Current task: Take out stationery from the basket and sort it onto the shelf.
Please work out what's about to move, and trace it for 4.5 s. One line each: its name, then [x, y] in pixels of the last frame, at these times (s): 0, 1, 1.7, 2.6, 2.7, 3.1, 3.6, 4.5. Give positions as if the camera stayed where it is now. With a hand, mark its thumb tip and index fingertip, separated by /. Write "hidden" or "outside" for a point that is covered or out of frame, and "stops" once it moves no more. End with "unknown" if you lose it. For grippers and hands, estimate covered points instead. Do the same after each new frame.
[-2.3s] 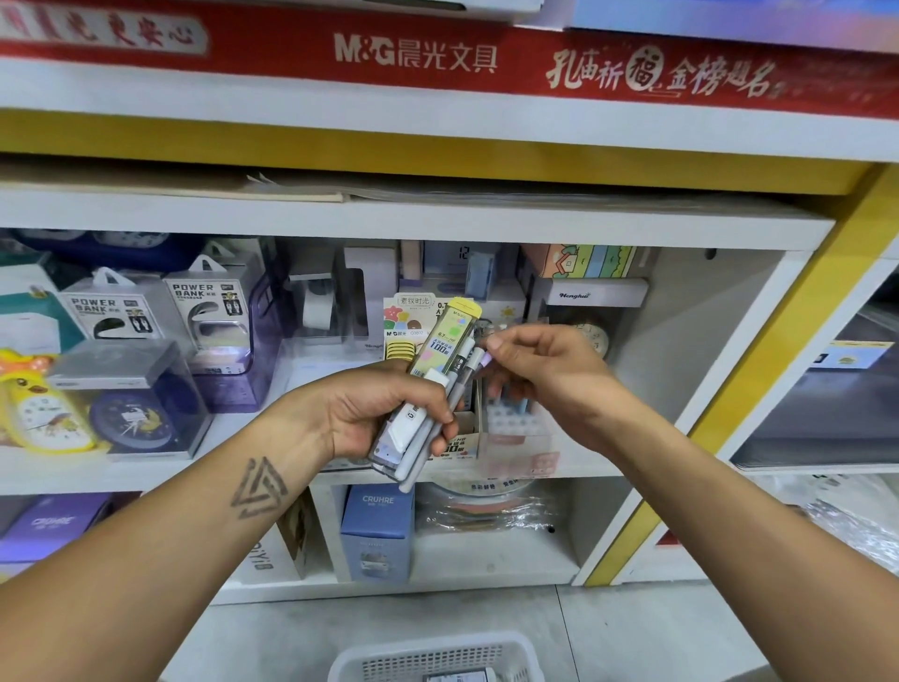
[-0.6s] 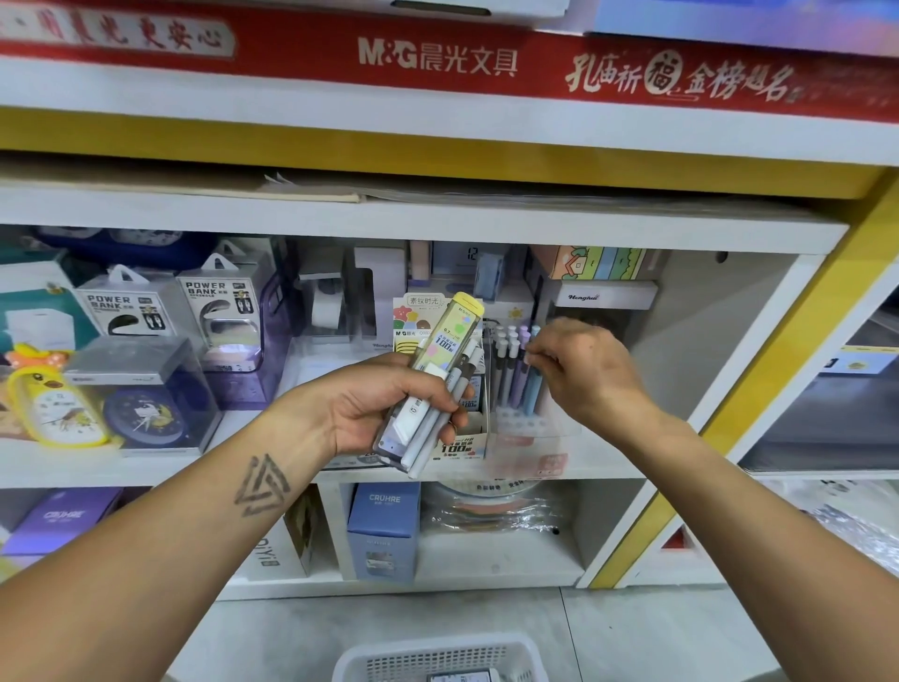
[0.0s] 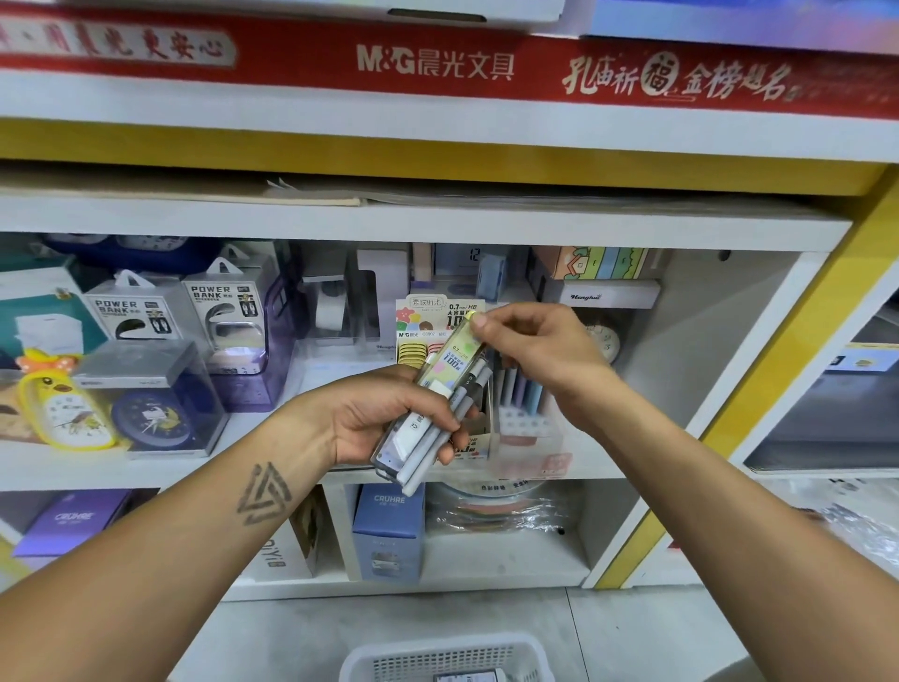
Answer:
yellow-capped lead refill case: [454, 357] [435, 387] hidden hidden hidden hidden hidden hidden
grey mechanical pencil: [440, 439] [350, 410] [409, 406] [511, 373] [511, 373] [505, 375] hidden hidden
light grey mechanical pencil: [433, 433] [338, 404] [380, 416] [455, 394] [453, 394] [441, 396] [476, 390] [521, 376]
white eraser: [409, 432] [314, 413] [353, 424] hidden hidden hidden [438, 414] [456, 395]
white-capped lead refill case: hidden [310, 391] [354, 397] [421, 397] [419, 397] [411, 400] [428, 400] [444, 396]
left hand: [456, 437]/[473, 423] [359, 402]/[371, 394] [402, 408]/[417, 391] [464, 396]/[472, 384] [463, 395]/[472, 384] [457, 393]/[466, 385] [478, 387]/[485, 388] [462, 392]/[480, 375]
right hand: [474, 322]/[476, 331] [437, 357]/[436, 348] [441, 343]/[445, 333] [526, 356]/[523, 348] [522, 356]/[521, 348] [520, 360]/[515, 359] [529, 329]/[524, 321] [541, 352]/[539, 358]

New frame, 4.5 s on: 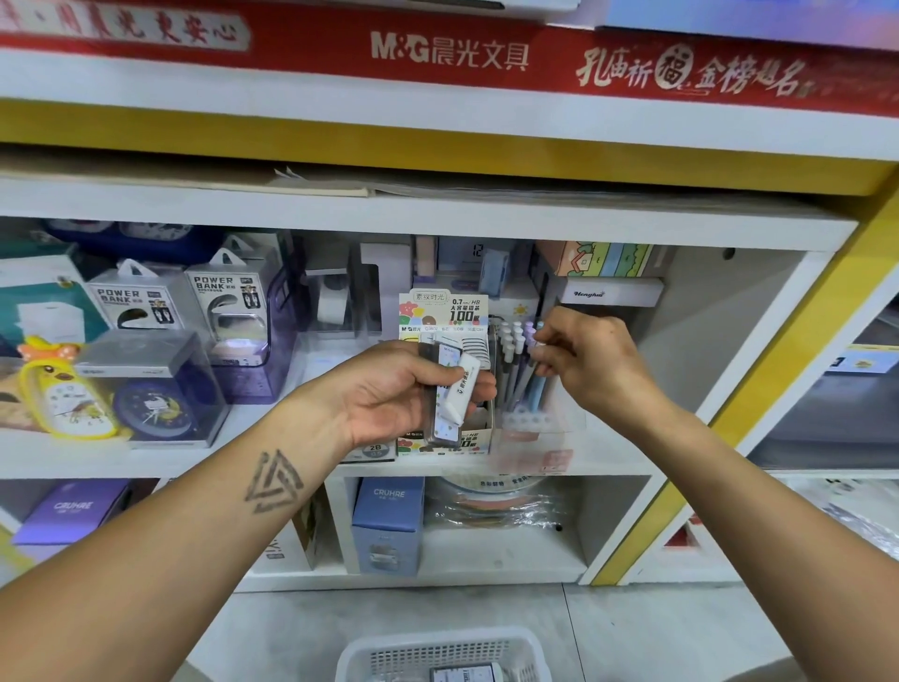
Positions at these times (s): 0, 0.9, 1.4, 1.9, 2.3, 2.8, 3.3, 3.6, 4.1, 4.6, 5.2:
white eraser: [459, 389] [446, 329] [349, 354] [361, 369] [343, 413] hidden hidden hidden hidden hidden hidden
white-capped lead refill case: [447, 389] [372, 352] [276, 366] [227, 389] [237, 394] [315, 384] [479, 340] [475, 386] [472, 401] hidden hidden
white-capped lead refill case: hidden [366, 361] [291, 358] [264, 399] [268, 400] [325, 378] [389, 354] [420, 360] [452, 375] [486, 394] [480, 396]
left hand: [465, 386]/[483, 370] [388, 329]/[394, 323] [327, 367]/[320, 354] [249, 360]/[267, 370] [252, 377]/[276, 381] [325, 370]/[349, 370] [381, 308]/[418, 338] [411, 344]/[421, 338] [450, 367]/[445, 354] [420, 383]/[423, 360] [427, 417]/[445, 403]
right hand: [544, 348]/[542, 353] [459, 348]/[451, 327] [381, 371]/[371, 347] [353, 354]/[360, 355] [360, 391]/[358, 396] [339, 341]/[338, 338] [494, 310]/[495, 296] [484, 357]/[483, 344] [469, 337]/[464, 327] [486, 366]/[487, 362] [486, 391]/[468, 391]

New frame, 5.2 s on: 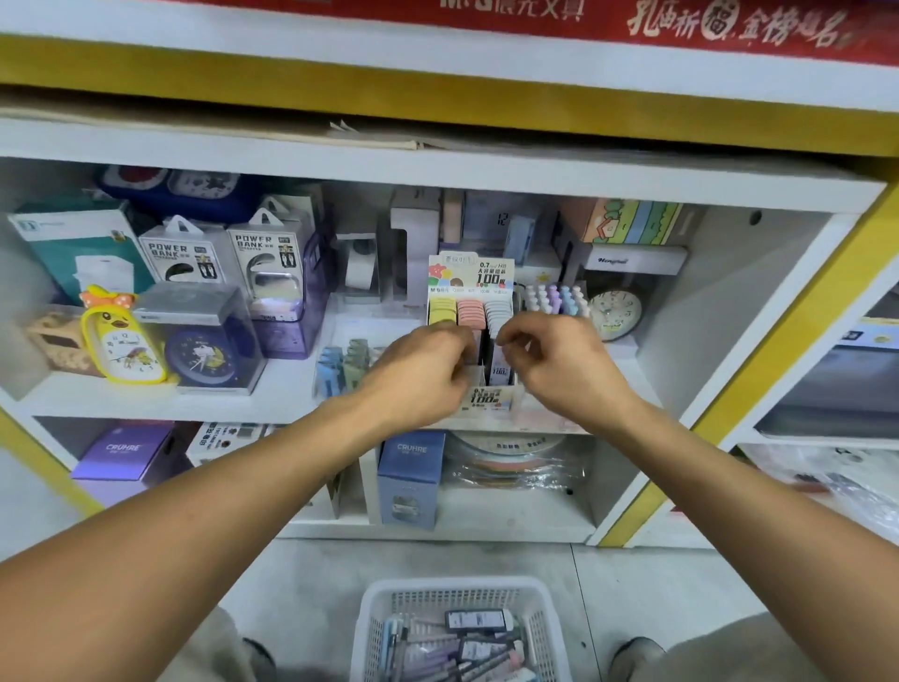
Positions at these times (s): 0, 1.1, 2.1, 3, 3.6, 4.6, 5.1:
pale pink mechanical pencil: hidden hidden hidden [504, 534] [579, 319] [584, 336] hidden
white eraser: hidden hidden hidden [509, 436] [491, 314] [519, 311] [523, 311]
grey mechanical pencil: hidden hidden hidden hidden [495, 399] [518, 394] [517, 395]
purple mechanical pencil: hidden hidden hidden [462, 587] [482, 442] [504, 434] [502, 436]
pale pink mechanical pencil: hidden hidden hidden [450, 582] [473, 444] [495, 434] [493, 436]
pale pink mechanical pencil: hidden hidden hidden hidden [463, 451] [487, 437] [487, 438]
bunch of lead refill cases with pink label: hidden hidden hidden [479, 467] [472, 357] [498, 348] [499, 340]
left hand: [457, 368]/[473, 357] [476, 671]/[487, 611] [488, 670]/[486, 635] [513, 495]/[528, 479] [503, 366]/[509, 367] [529, 361]/[530, 357] [533, 366]/[542, 354]
right hand: [513, 345]/[496, 345] [527, 677]/[520, 673] [530, 662]/[521, 631] [517, 467]/[509, 470] [623, 255]/[633, 251] [615, 301]/[599, 292] [536, 306]/[534, 306]

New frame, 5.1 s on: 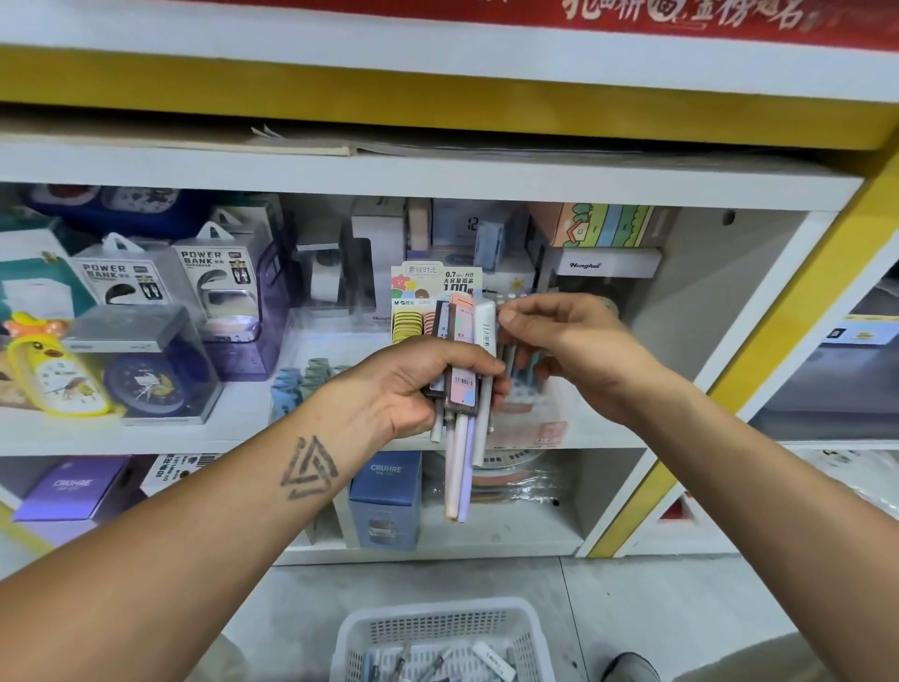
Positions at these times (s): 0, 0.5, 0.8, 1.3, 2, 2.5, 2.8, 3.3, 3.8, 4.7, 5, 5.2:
white eraser: [485, 326] [504, 319] [442, 335] [371, 343] [338, 370] hidden hidden hidden hidden hidden hidden hidden
grey mechanical pencil: [482, 418] [432, 385] [350, 345] [272, 358] [249, 374] [289, 374] [403, 381] [533, 345] [513, 356] [512, 355] [501, 356] hidden
purple mechanical pencil: [466, 464] [421, 435] [349, 407] [271, 418] [248, 437] [280, 448] [385, 453] [454, 430] [453, 424] [451, 419] [452, 417] [457, 411]
pale pink mechanical pencil: [457, 464] [409, 435] [339, 408] [260, 419] [237, 440] [268, 450] [374, 454] [442, 430] [442, 424] [439, 419] [441, 417] [446, 411]
pale pink mechanical pencil: [449, 467] [403, 446] [330, 420] [249, 430] [225, 452] [258, 460] [365, 461] [434, 438] [433, 434] [431, 428] [432, 425] [438, 420]
bunch of lead refill cases with pink label: [461, 359] [407, 335] [320, 318] [236, 328] [213, 340] [260, 345] [374, 345] [429, 336] [425, 333] [421, 328] stops
left hand: [499, 385]/[506, 373] [446, 353]/[447, 343] [361, 330]/[359, 322] [281, 339]/[274, 328] [256, 355]/[254, 345] [304, 358]/[301, 352] [420, 359]/[431, 343] [467, 351]/[468, 342] [460, 345]/[462, 333] [455, 340]/[455, 328] [457, 339]/[456, 326] [454, 330]/[458, 321]
right hand: [500, 319]/[498, 319] [502, 304]/[508, 291] [457, 330]/[458, 319] [383, 355]/[379, 335] [356, 353]/[344, 350] [317, 303]/[315, 314] [410, 311]/[408, 312] [554, 303]/[554, 295] [525, 324]/[529, 324] [526, 322]/[530, 328] [512, 335]/[505, 331] [487, 323]/[487, 322]

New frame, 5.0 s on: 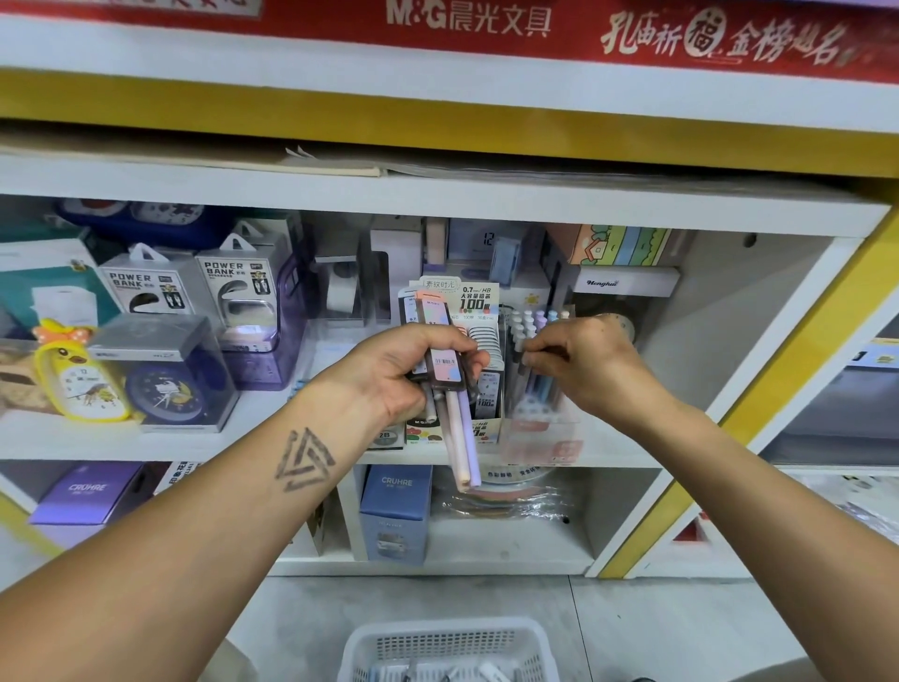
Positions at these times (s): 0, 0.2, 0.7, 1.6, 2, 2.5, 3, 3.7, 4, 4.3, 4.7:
purple mechanical pencil: [469, 433] [475, 427] [484, 417] [572, 345] [547, 358] [547, 361] hidden hidden hidden hidden hidden
pale pink mechanical pencil: [458, 433] [464, 427] [471, 417] [473, 420] [483, 425] [478, 421] [476, 412] [553, 338] [597, 338] [584, 374] [576, 380]
pale pink mechanical pencil: [449, 442] [455, 436] [464, 423] [482, 433] [494, 438] [491, 436] [487, 425] [477, 413] [494, 425] [510, 431] [512, 428]
bunch of lead refill cases with pink label: [440, 343] [440, 337] [429, 332] [439, 340] [452, 343] [445, 340] [439, 333] [442, 334] [462, 341] [478, 346] [477, 343]
left hand: [476, 356]/[475, 342] [473, 346]/[477, 337] [464, 341]/[471, 333] [478, 353]/[483, 344] [484, 354]/[494, 350] [479, 350]/[487, 344] [471, 341]/[479, 331] [477, 337]/[479, 329] [498, 347]/[501, 340] [513, 353]/[515, 347] [515, 352]/[519, 346]
right hand: [530, 352]/[522, 348] [506, 340]/[505, 339] [457, 399]/[470, 377] [576, 324]/[580, 292] [563, 342]/[566, 332] [560, 330]/[555, 333] [498, 350]/[503, 343] [538, 367]/[572, 261] [589, 339]/[607, 275] [589, 350]/[607, 339] [580, 364]/[595, 358]

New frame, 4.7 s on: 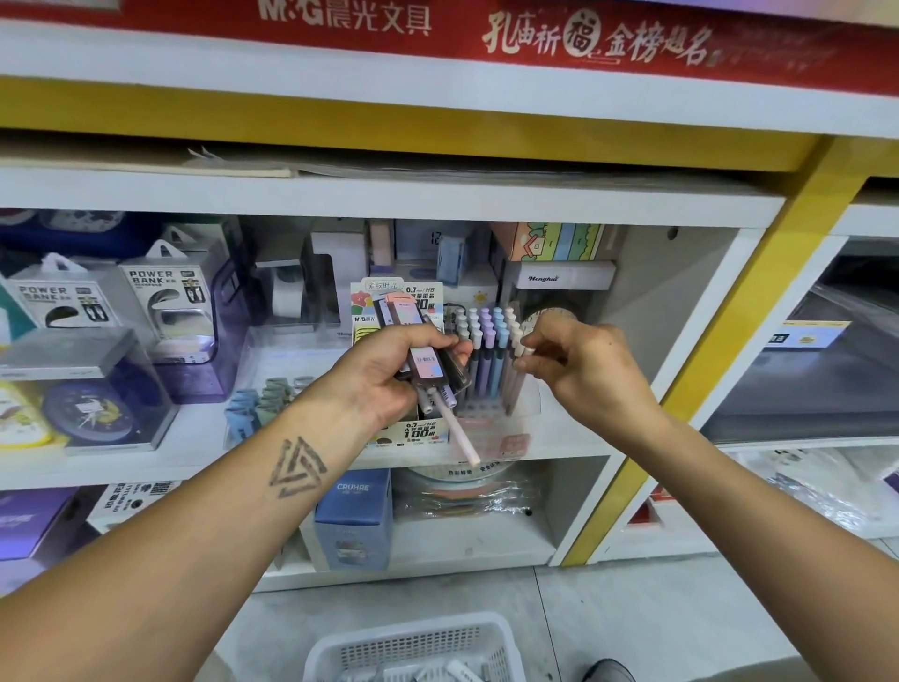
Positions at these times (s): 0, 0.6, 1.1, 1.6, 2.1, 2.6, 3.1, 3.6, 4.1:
pale pink mechanical pencil: [455, 426] [444, 412] [456, 431] [532, 345] [529, 375] [519, 377] hidden hidden hidden
purple mechanical pencil: hidden [431, 382] [408, 376] [440, 406] [453, 427] [456, 433] [460, 428] [444, 430] [415, 443]
bunch of lead refill cases with pink label: [417, 343] [395, 333] [365, 328] [409, 346] [428, 361] [432, 366] [440, 374] [419, 380] [406, 389]
left hand: [454, 350]/[460, 344] [428, 332]/[431, 323] [398, 324]/[400, 317] [445, 349]/[450, 343] [469, 373]/[472, 362] [474, 379]/[479, 368] [474, 398]/[502, 371] [453, 404]/[488, 372] [439, 417]/[473, 379]
right hand: [520, 359]/[532, 352] [422, 405]/[458, 375] [468, 446]/[435, 375] [535, 359]/[542, 285] [535, 361]/[544, 346] [528, 373]/[527, 371] [500, 342]/[491, 329] [451, 374]/[459, 357] [431, 378]/[438, 367]

